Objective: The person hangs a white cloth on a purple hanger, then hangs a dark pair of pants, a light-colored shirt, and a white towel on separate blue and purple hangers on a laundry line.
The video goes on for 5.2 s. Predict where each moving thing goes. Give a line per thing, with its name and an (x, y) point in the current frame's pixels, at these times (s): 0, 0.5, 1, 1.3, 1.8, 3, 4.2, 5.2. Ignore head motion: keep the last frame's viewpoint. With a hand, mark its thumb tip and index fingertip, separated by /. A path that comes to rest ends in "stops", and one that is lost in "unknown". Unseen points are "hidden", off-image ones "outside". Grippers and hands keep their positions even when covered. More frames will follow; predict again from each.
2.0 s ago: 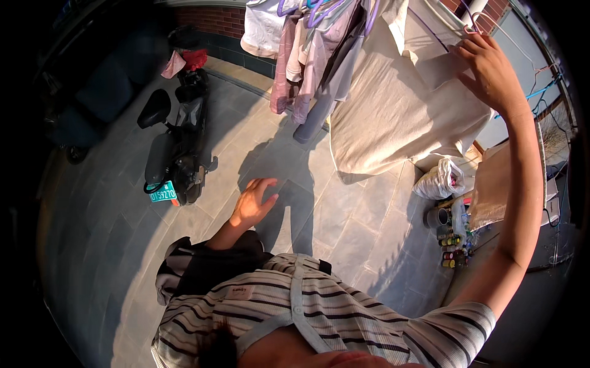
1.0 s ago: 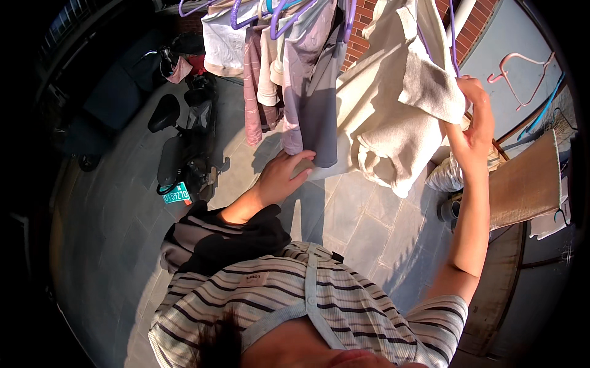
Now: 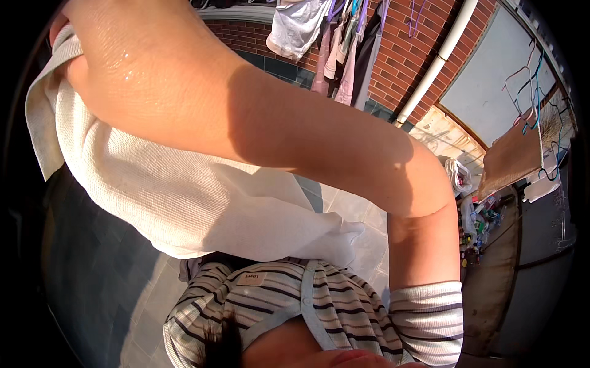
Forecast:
white shirt: (184, 198) (198, 182) (194, 194) (216, 189) (250, 143) (259, 154) (237, 143) (227, 135)
dark clothes: (207, 263) (229, 227) (262, 176) (273, 164) hidden hidden hidden hidden
gray underwear: (367, 63) (367, 63) (367, 63) (367, 63) (342, 67) (375, 120) (298, 104) (291, 86)
purple hanger: (394, 8) (394, 8) (394, 8) (394, 8) (393, 4) (418, 34) hidden (428, 31)
purple hanger: (338, 28) (338, 28) (338, 28) (338, 28) (338, 28) (338, 28) (338, 28) (352, 2)
left hand: (306, 166)/(306, 153) (313, 96)/(316, 81) (280, 50)/(279, 45) (351, 54)/(360, 43) (381, 29)/(384, 22) (405, 114)/(404, 107) (358, 66)/(364, 53) (337, 11)/(333, 4)
right hand: (121, 73)/(113, 51) (252, 191)/(237, 158) (228, 230)/(210, 212) (417, 42)/(420, 33) (366, 15)/(368, 7) (422, 36)/(414, 17) unknown

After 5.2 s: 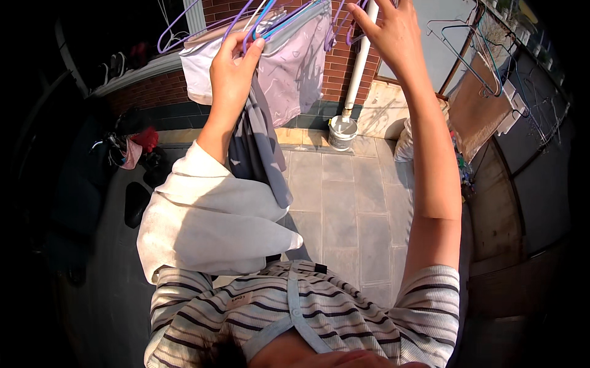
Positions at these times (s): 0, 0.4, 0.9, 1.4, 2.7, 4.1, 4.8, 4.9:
white shirt: (212, 221) (222, 214) (233, 213) (213, 214) (215, 215) (231, 217) (239, 226) (239, 227)
gray underwear: (258, 147) (276, 145) (291, 150) (273, 154) (279, 161) (301, 163) (313, 171) (314, 172)
light pink underwear: (290, 74) (290, 74) (290, 74) (290, 74) (300, 110) (328, 127) (338, 122) (338, 125)
dark purple hanger: hidden hidden hidden (421, 40) (412, 33) stops
purple hanger: (355, 23) (322, 27) (331, 32) (420, 28) (418, 38) stops
purple hanger: (277, 26) (285, 31) (314, 38) (289, 35) (296, 20) (318, 27) (345, 44) (344, 44)
left hand: (261, 41)/(253, 35) (281, 57)/(268, 42) (320, 70)/(301, 51) (295, 70)/(285, 56) (292, 75)/(281, 70) (331, 75)/(322, 65) (344, 88)/(345, 77) (345, 92)/(347, 82)
right hand: (348, 11)/outside outside outside (408, 3)/outside (304, 56)/(304, 21) (340, 56)/(334, 27) (351, 51)/(344, 25) (349, 53)/(342, 27)

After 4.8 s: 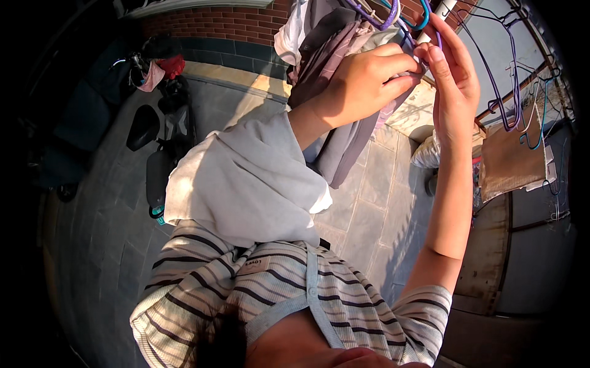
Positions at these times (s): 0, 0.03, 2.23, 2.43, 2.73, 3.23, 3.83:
gray underwear: (343, 150) (342, 151) (318, 129) (310, 132) (314, 138) (326, 132) (319, 134)
light pink underwear: (387, 110) (385, 113) (339, 117) (330, 120) (341, 129) (340, 142) (340, 132)
pale green underwear: (383, 39) (383, 39) (383, 39) (383, 39) (360, 104) (365, 97) (355, 117)
purple hanger: (433, 39) (432, 39) hidden (472, 48) stops
blue hanger: (417, 17) (417, 17) (417, 17) (417, 17) (409, 10) outside (409, 16)
left hand: (408, 79)/(412, 69) (405, 83)/(411, 74) (359, 25)/(354, 13) (352, 32)/(353, 20) (375, 59)/(381, 52) (390, 33)/(379, 10) (397, 63)/(388, 61)

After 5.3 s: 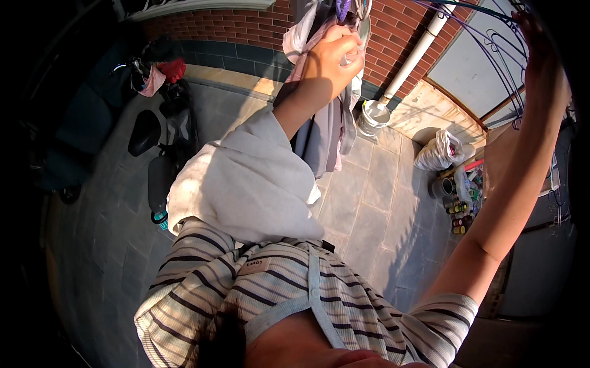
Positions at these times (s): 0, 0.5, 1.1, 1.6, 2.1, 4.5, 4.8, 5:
white shirt: (247, 184) (262, 173) (225, 196) (211, 189) (223, 170) (239, 176) (207, 197) (184, 206)
gray underwear: (315, 143) (323, 126) (290, 148) (277, 139) (297, 127) (301, 128) (287, 175) (250, 175)
light pink underwear: (336, 138) (333, 135) (315, 170) (296, 152) (317, 151) (317, 127) hidden hidden
pale green underwear: (349, 115) (348, 108) (338, 115) (313, 100) (341, 104) (334, 103) (326, 156) (283, 164)
beige pink underwear: hidden hidden (330, 23) (319, 22) (359, 48) (344, 84) (346, 135) (315, 144)
white hanger: hidden hidden hidden outside outside hidden hidden (453, 30)
left hand: (366, 55)/(349, 56) (365, 41)/(357, 21) (324, 32)/(309, 23) (320, 21)/outside (369, 32)/(368, 32) (363, 49)/(343, 45) (343, 91)/(334, 86) (295, 78)/(304, 63)

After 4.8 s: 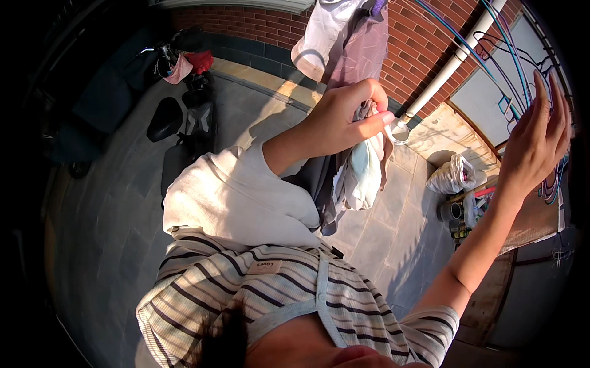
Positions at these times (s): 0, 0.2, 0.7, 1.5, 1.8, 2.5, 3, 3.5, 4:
white shirt: (240, 201) (217, 208) (225, 182) (243, 178) (242, 186) (225, 189) (201, 196) (187, 183) (200, 160)
gray underwear: (323, 189) (290, 186) (303, 150) (320, 153) (322, 163) (295, 152) (250, 149) (242, 140) (269, 123)
pale green underwear: (361, 175) (324, 180) (353, 130) (370, 141) (373, 144) (329, 140) (275, 126) (269, 114) (309, 107)
beige pink underwear: (383, 156) (358, 164) (368, 110) (390, 129) (377, 133) (346, 144) (294, 123) (283, 105) (326, 95)
mauve underwear: (360, 55) (360, 55) (353, 27) (428, 62) (415, 72) (383, 47) (356, 88) (312, 73) (349, 73)
white underwear: (321, 39) (321, 39) (321, 39) (321, 39) (321, 39) (321, 39) (336, 13) (325, 26) (383, 6)
thick purple hanger: (378, 6) (378, 6) (422, 22) (433, 42) (440, 51) (451, 24) stops
thin purple hanger: hidden hidden hidden (398, 12) (398, 12) (398, 12) (398, 12) outside outside
left hand: (386, 115)/(377, 108) (348, 98)/(358, 84) (383, 76)/(392, 36) (404, 86)/(403, 64) (400, 91)/(400, 69) (352, 80)/(349, 62) (278, 48)/(278, 58) (280, 45)/(274, 47) (335, 34)/(331, 8)
right hand: (539, 95)/(538, 72) (404, 65)/(419, 35) (406, 50)/(408, 46) (425, 66)/(436, 67) (430, 81)/(443, 83) (344, 89)/(347, 63) (302, 15)/outside (333, 5)/(350, 13) (371, 42)/(383, 40)

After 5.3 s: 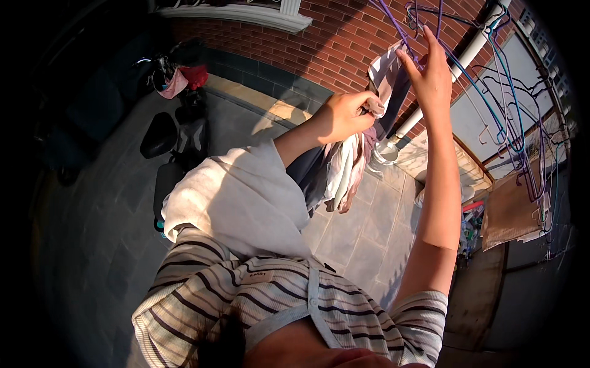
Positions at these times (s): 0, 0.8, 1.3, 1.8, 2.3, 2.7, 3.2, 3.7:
white shirt: (238, 201) (258, 170) (228, 202) (216, 204) (244, 159) (227, 195) (222, 329) outside
gray underwear: (309, 173) (326, 145) (290, 172) (289, 177) (327, 132) (286, 163) hidden hidden
pale green underwear: (341, 170) (361, 138) (316, 181) (312, 181) (354, 131) (320, 154) hidden hidden
beige pink underwear: (355, 179) (338, 183) (330, 185) hidden hidden hidden hidden hidden
mauve underwear: (387, 115) (385, 99) (360, 151) (327, 164) (368, 121) (335, 139) hidden hidden
white underwear: (385, 75) (389, 59) (377, 87) (364, 91) (378, 64) (338, 127) (284, 231) (210, 336)
thick purple hanger: (433, 28) (458, 32) (418, 10) (418, 10) (418, 10) (433, 27) hidden hidden
thin purple hanger: (406, 28) (388, 7) (388, 7) outside outside (399, 7) hidden hidden
left hand: (371, 116)/(377, 106) (380, 86)/(383, 81) (352, 121)/(358, 114) (346, 126)/(351, 119) (377, 63)/(381, 58) (335, 98)/(342, 91) (280, 230)/(280, 209) (226, 323)/(217, 312)
right hand: (405, 49)/(420, 35) (442, 50)/(439, 53) (403, 72)/(422, 66) (383, 27)/(390, 33) (398, 32)/(390, 32) (402, 46)/(400, 35) (367, 91)/(380, 65) (251, 337)/(225, 318)

